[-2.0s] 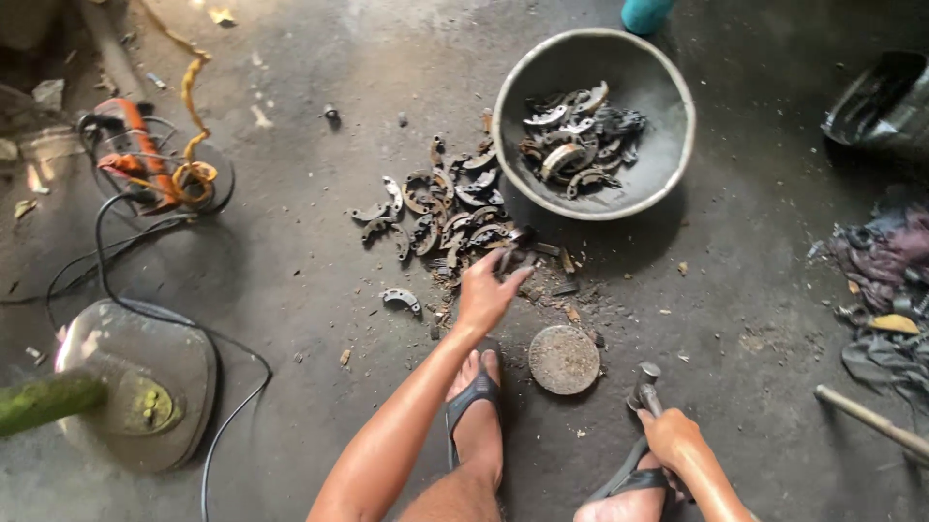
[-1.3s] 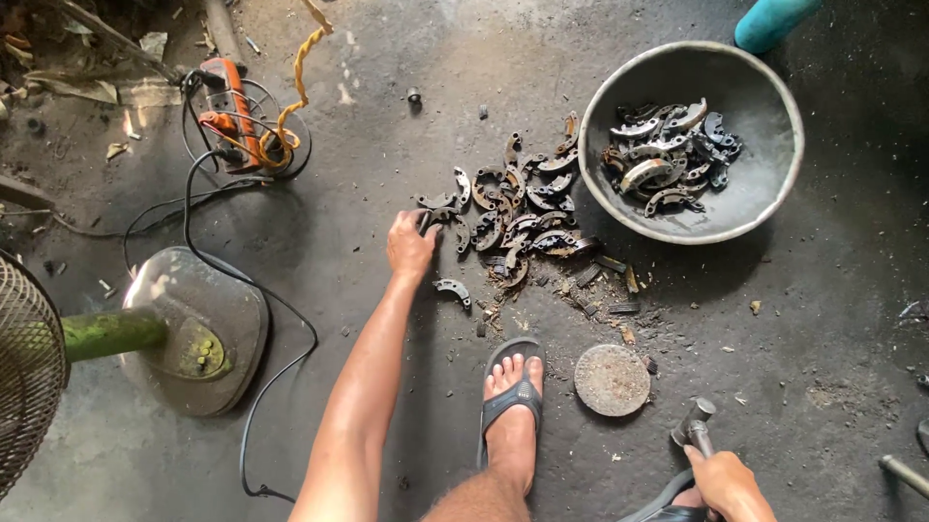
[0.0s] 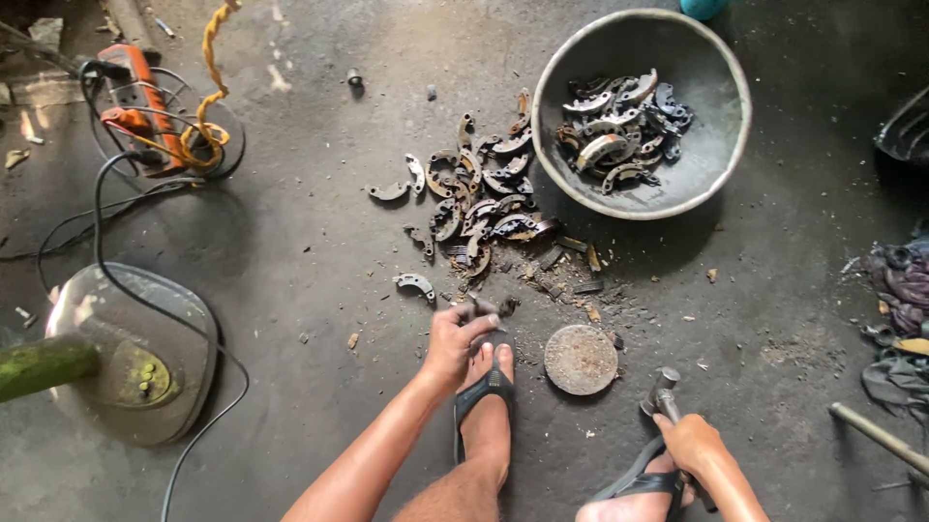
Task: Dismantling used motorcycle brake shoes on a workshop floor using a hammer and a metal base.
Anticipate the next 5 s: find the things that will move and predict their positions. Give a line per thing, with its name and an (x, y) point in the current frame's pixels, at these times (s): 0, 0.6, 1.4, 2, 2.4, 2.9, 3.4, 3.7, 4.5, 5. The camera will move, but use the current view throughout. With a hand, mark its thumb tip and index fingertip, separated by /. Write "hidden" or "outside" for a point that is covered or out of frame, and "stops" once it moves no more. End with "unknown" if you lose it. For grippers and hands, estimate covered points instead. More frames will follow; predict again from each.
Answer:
metal hammer: (668, 402) (671, 406) (673, 418) (654, 412) (633, 383) (649, 397) (615, 383) (612, 390) (629, 401) (623, 387)
short steel punch: (467, 310) (512, 408) (552, 368) (584, 372) (582, 381) (585, 376) (578, 368) (573, 368) (582, 366) (581, 368)
dark curved brake shoe: (491, 306) (502, 350) (577, 362) (603, 357) (601, 361) (602, 357) stops
left hand: (493, 318)/(489, 314) (494, 361)/(516, 369) (566, 377)/(557, 379) (579, 381)/(586, 359) (568, 383)/(582, 365) (571, 381)/(585, 362) (574, 378)/(581, 360) (576, 377)/(585, 357) stops
right hand: (657, 416)/(678, 443) (662, 418)/(677, 445) (662, 430)/(678, 458) (639, 427)/(647, 436) (622, 401)/(623, 417) (630, 409)/(623, 424) (605, 396)/(608, 407) (599, 406)/(598, 422) (608, 410)/(599, 430) (608, 403)/(605, 430)

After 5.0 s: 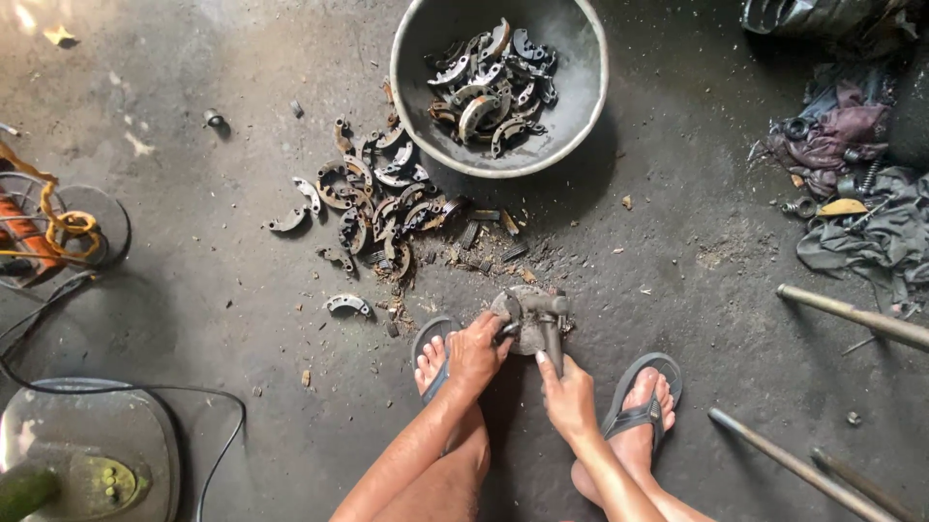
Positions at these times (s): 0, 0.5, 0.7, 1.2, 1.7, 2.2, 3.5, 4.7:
metal hammer: (550, 334) (558, 318) (564, 335) (554, 338) (551, 323) (538, 314) (583, 260) (590, 287)
short steel punch: (505, 331) (503, 328) (504, 331) (489, 311) (484, 306) (486, 310) (413, 202) (502, 323)
dark curved brake shoe: (512, 309) (513, 305) (524, 312) (517, 294) (514, 300) (510, 305) hidden (456, 38)
gray curved brake shoe: (287, 222) (287, 222) (287, 222) (287, 222) (287, 222) (287, 222) (287, 222) (513, 306)
left hand: (509, 338)/(505, 317) (508, 337)/(503, 315) (512, 339)/(512, 317) (499, 311)/(490, 301) (496, 311)/(485, 296) (495, 317)/(487, 300) (448, 194)/(430, 183) (504, 334)/(500, 311)
right hand: (540, 354)/(546, 380) (544, 339)/(550, 343) (549, 358)/(551, 370) (541, 361)/(553, 373) (540, 347)/(554, 338) (535, 339)/(550, 349) (596, 289)/(612, 290) (587, 310)/(602, 318)

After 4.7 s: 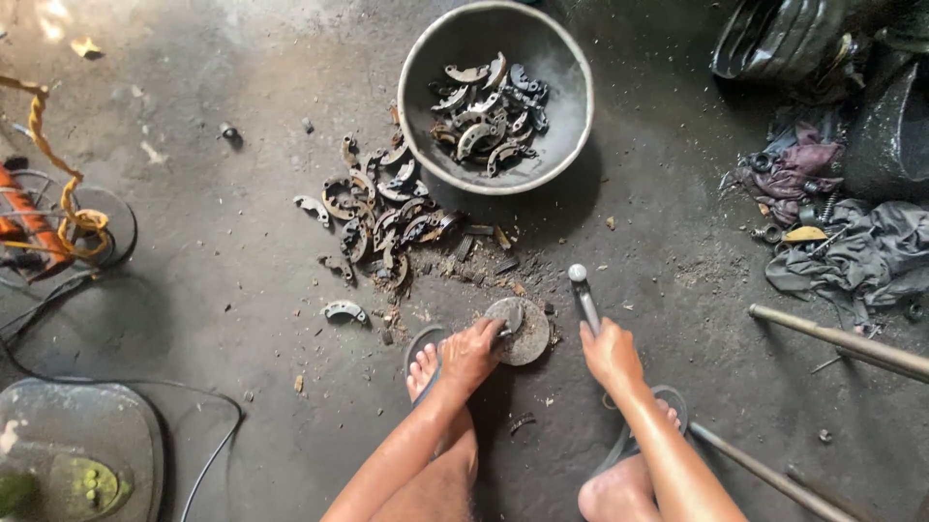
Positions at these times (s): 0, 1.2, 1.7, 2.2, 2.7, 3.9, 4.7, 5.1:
metal hammer: (586, 302) (569, 344) (551, 324) (570, 348) (539, 345) (612, 312) (605, 304) (604, 304)
short steel punch: (502, 334) (510, 335) (506, 340) (508, 333) (502, 333) (488, 218) (335, 283) (373, 320)
gray curved brake shoe: (512, 318) (519, 312) (516, 314) (517, 311) (509, 311) (503, 125) hidden hidden
dark rusty brake shoe: (337, 267) (337, 267) (337, 267) (337, 267) (337, 267) (337, 267) (338, 271) (386, 298)
left hand: (504, 345)/(500, 322) (498, 345)/(509, 321) (493, 348)/(507, 324) (498, 341)/(509, 319) (502, 339)/(504, 322) (524, 225)/(506, 185) (346, 280)/(329, 275) (371, 306)/(377, 312)
right hand: (583, 324)/(598, 333) (549, 349)/(548, 365) (541, 342)/(544, 360) (550, 358)/(547, 384) (526, 362)/(530, 376) (609, 334)/(628, 353) (604, 327)/(626, 352) (604, 328)/(626, 350)

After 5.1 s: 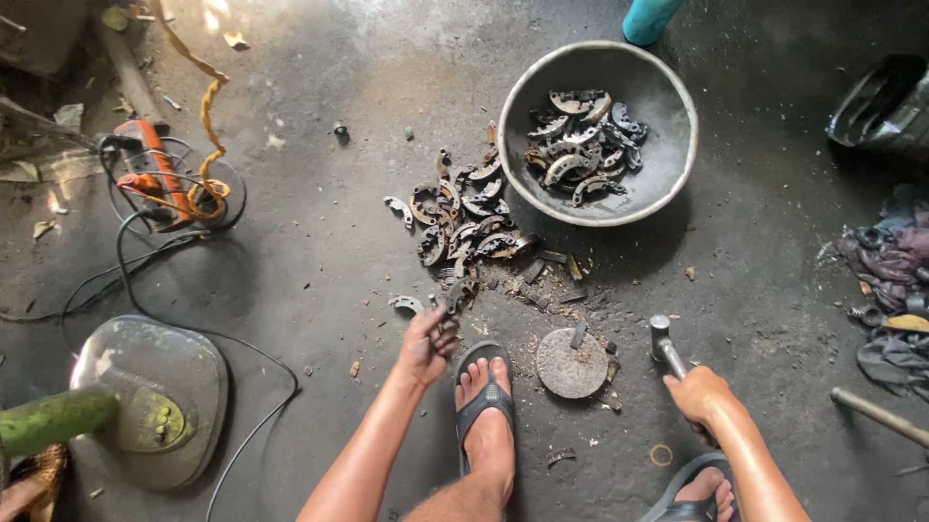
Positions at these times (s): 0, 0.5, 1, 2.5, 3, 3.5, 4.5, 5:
metal hammer: (669, 352) (664, 359) (603, 380) (611, 367) (622, 390) (596, 384) (662, 360) (661, 357)
short steel punch: (438, 319) (540, 360) (550, 363) (564, 372) (565, 359) (557, 357) (405, 235) (398, 232)
dark rusty brake shoe: (454, 300) (560, 344) (553, 343) (571, 347) (574, 342) (565, 338) (583, 78) (583, 78)
left hand: (439, 305)/(443, 312) (550, 366)/(553, 346) (551, 370)/(545, 349) (557, 376)/(562, 361) (560, 369)/(566, 348) (558, 367)/(559, 347) (423, 227)/(410, 232) (417, 229)/(411, 222)
right hand: (666, 376)/(687, 405) (660, 384)/(681, 401) (590, 392)/(597, 407) (600, 384)/(606, 395) (602, 396)/(604, 408) (584, 399)/(591, 413) (658, 387)/(677, 403) (661, 386)/(681, 398)

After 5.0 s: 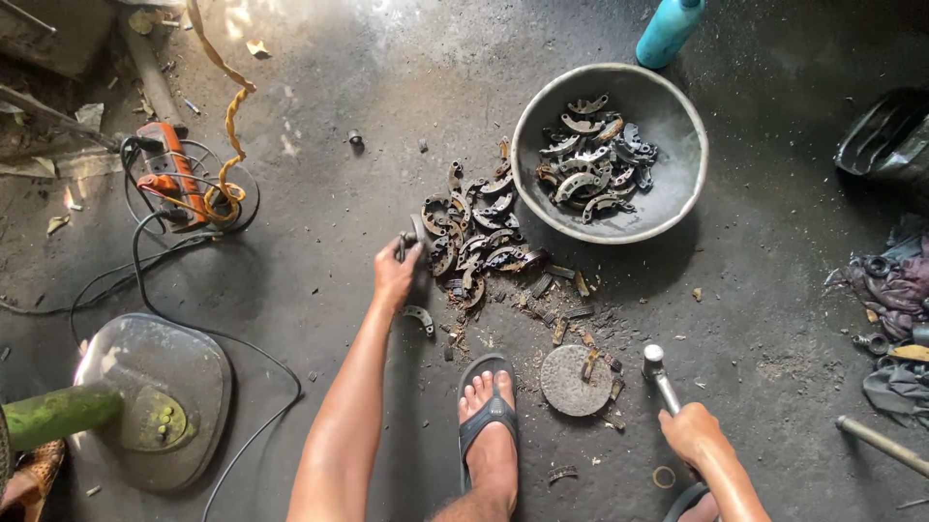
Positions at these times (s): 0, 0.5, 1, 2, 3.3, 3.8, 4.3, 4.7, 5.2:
metal hammer: (662, 384) (660, 380) (661, 377) (660, 379) (649, 401) (593, 406) (605, 391) (606, 396) (594, 417)
short steel punch: (402, 248) (459, 199) (413, 230) (410, 255) (540, 362) (544, 372) stops
silver curved brake shoe: (420, 232) (476, 186) (609, 149) stops
rusty brown brake shoe: (431, 219) (431, 218) (430, 218) (431, 249) (559, 378) (567, 380) stops
left hand: (421, 246)/(416, 239) (481, 194)/(480, 180) (438, 237)/(418, 236) (430, 258)/(419, 251) (552, 376)/(540, 352) (551, 383)/(553, 364) (549, 386)/(547, 367) stops
right hand: (661, 413)/(681, 427) (666, 410)/(683, 416) (668, 409)/(683, 418) (679, 414)/(684, 412) (639, 418)/(652, 434) (584, 422)/(600, 425) (594, 413)/(606, 432) (592, 413)/(599, 419) (585, 430)/(593, 448)

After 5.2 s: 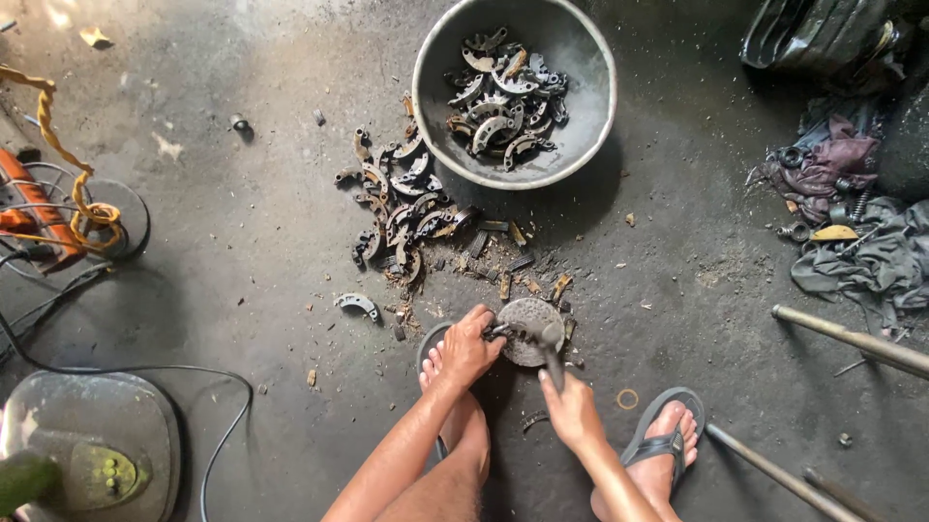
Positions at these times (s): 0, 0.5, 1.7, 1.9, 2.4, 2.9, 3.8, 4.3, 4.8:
metal hammer: (552, 360) (575, 347) (572, 351) (574, 364) (570, 352) (551, 328) (554, 358) (556, 358) (544, 349)
short steel punch: (495, 331) (493, 326) (497, 326) (502, 329) (514, 337) (511, 345) (516, 342) (515, 342) (506, 335)
rusty brown brake shoe: (520, 335) (519, 325) (513, 317) (512, 317) (520, 314) (512, 317) stops
left hand: (504, 338)/(492, 322) (502, 334)/(489, 319) (499, 335)/(497, 322) (501, 348)/(511, 336) (497, 350)/(512, 321) (495, 352)/(511, 326) (505, 353)/(513, 331) (508, 348)/(511, 329) (506, 346)/(502, 330)
right hand: (544, 374)/(556, 388) (562, 365)/(566, 385) (561, 370)/(570, 390) (562, 383)/(568, 405) (552, 367)/(555, 377) (544, 346)/(551, 365) (539, 371)/(540, 389) (538, 372)/(539, 393) (534, 367)/(539, 383)

